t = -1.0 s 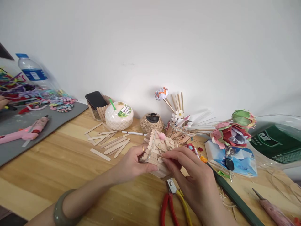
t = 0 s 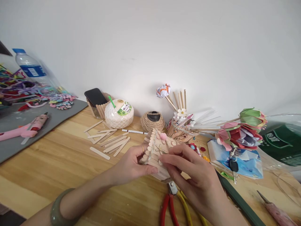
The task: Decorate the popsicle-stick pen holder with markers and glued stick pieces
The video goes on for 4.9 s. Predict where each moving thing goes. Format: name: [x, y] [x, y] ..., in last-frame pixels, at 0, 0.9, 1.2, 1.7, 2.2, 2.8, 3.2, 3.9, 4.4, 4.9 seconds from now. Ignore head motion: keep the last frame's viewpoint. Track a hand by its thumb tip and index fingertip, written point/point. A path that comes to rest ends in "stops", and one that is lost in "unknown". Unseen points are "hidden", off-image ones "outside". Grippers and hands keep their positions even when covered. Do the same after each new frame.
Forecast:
popsicle-stick pen holder: [158, 153] [158, 151] [155, 151] [154, 152] [154, 152] [153, 153] [154, 154] [156, 155] [149, 176] [152, 173]
left hand: [161, 171]/[161, 160] [156, 163]/[159, 149] [152, 157]/[157, 148] [153, 156]/[157, 149] [152, 156]/[157, 148] [153, 157]/[156, 150] [154, 159]/[157, 152] [158, 170]/[161, 158] [139, 185]/[149, 178] [148, 174]/[151, 156]
right hand: [169, 161]/[157, 162] [158, 166]/[158, 144] [157, 166]/[156, 154] [158, 168]/[154, 161] [157, 167]/[156, 158] [158, 165]/[152, 160] [160, 164]/[157, 161] [161, 164]/[156, 165] [160, 178]/[150, 158] [160, 169]/[155, 149]

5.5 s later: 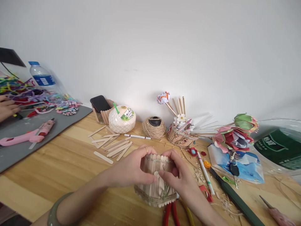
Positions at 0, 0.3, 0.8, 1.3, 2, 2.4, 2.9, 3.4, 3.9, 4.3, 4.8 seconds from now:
left hand: [158, 182]/[157, 163] [156, 180]/[156, 164] [156, 179]/[157, 164] [157, 182]/[159, 166] [158, 181]/[158, 166] [157, 180]/[158, 165] [160, 180]/[159, 166] [157, 176]/[158, 163] stops

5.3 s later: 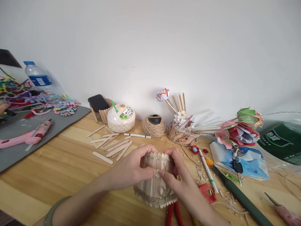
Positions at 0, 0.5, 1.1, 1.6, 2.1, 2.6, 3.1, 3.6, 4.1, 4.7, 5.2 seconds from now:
popsicle-stick pen holder: [156, 180] [156, 179] [157, 179] [157, 180] [157, 180] [156, 179] [160, 162] [160, 160] [159, 162] [161, 162] [161, 166]
left hand: [156, 173]/[158, 162] [157, 177]/[159, 161] [155, 177]/[158, 162] [156, 178]/[157, 162] [157, 179]/[158, 163] [157, 178]/[158, 161] [158, 168]/[159, 148] [157, 166]/[159, 152] [159, 168]/[158, 151] [160, 164]/[156, 148] [161, 164]/[157, 150]
right hand: [162, 169]/[161, 159] [163, 172]/[162, 160] [162, 173]/[161, 161] [164, 171]/[161, 161] [164, 171]/[161, 162] [165, 170]/[163, 157] [167, 166]/[167, 163] [166, 164]/[164, 166] [168, 165]/[165, 167] [176, 158]/[177, 147] [167, 164]/[169, 142]

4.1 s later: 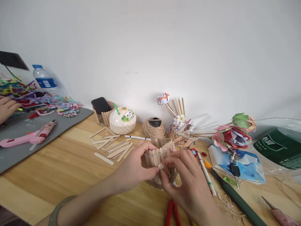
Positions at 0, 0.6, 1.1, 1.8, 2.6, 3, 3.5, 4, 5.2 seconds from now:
popsicle-stick pen holder: [159, 163] [161, 163] [161, 166] [162, 170] [170, 182] [173, 182] [171, 174] [167, 171] [159, 153]
left hand: [158, 168]/[158, 153] [159, 165]/[156, 150] [160, 165]/[157, 151] [160, 166]/[157, 152] [153, 174]/[154, 161] [157, 181]/[155, 172] [160, 174]/[160, 166] [159, 176]/[158, 163] [147, 152]/[151, 139]
right hand: [167, 165]/[164, 167] [175, 159]/[176, 148] [167, 165]/[168, 144] [172, 162]/[170, 145] [189, 182]/[182, 150] [184, 166]/[181, 144] [179, 154]/[178, 140] [173, 153]/[172, 141] [162, 176]/[163, 139]

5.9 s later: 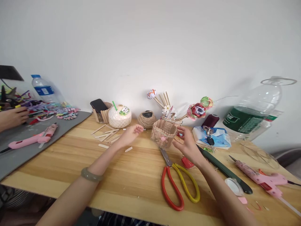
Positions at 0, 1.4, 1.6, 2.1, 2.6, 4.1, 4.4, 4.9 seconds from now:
popsicle-stick pen holder: [164, 133] [161, 133] [161, 135] [161, 138] [161, 137] [151, 138] [149, 140] [148, 145]
left hand: [138, 133]/[144, 130] [150, 147]/[155, 148] [151, 148]/[159, 155] [157, 149]/[166, 158] [161, 150]/[168, 155] [147, 146]/[138, 134] [145, 152]/[135, 135] [143, 159]/[135, 136]
right hand: [172, 139]/[176, 127] [181, 142]/[167, 125] [182, 141]/[171, 125] [184, 140]/[171, 127] [186, 135]/[173, 126] [180, 134]/[180, 135] [178, 128]/[175, 127] [173, 110]/[173, 109]

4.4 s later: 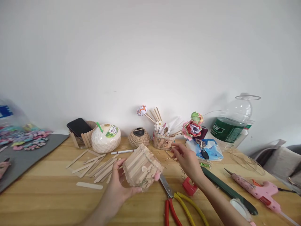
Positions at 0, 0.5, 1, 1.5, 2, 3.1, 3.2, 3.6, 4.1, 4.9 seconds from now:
popsicle-stick pen holder: [142, 167] [143, 175] [142, 168] [143, 174] [122, 158] [130, 159] stops
white marker with gray bands: hidden hidden hidden [168, 118] [167, 106] [139, 191] stops
left hand: [140, 187]/[125, 161] [138, 196]/[126, 165] [125, 191]/[132, 201] [133, 196]/[134, 215] [124, 175]/[100, 156] [125, 172]/[112, 160] [126, 174]/[112, 160] [121, 167]/[115, 162] [121, 167]/[115, 162] [123, 168]/[116, 161]
right hand: [173, 147]/[169, 145] [165, 127]/[164, 124] [162, 128]/[165, 126] [170, 125]/[169, 122] [182, 101]/[181, 97] [165, 135]/[162, 132] [165, 134]/[162, 132] [165, 134]/[162, 133] [166, 134]/[160, 130] [161, 122]/[166, 123]

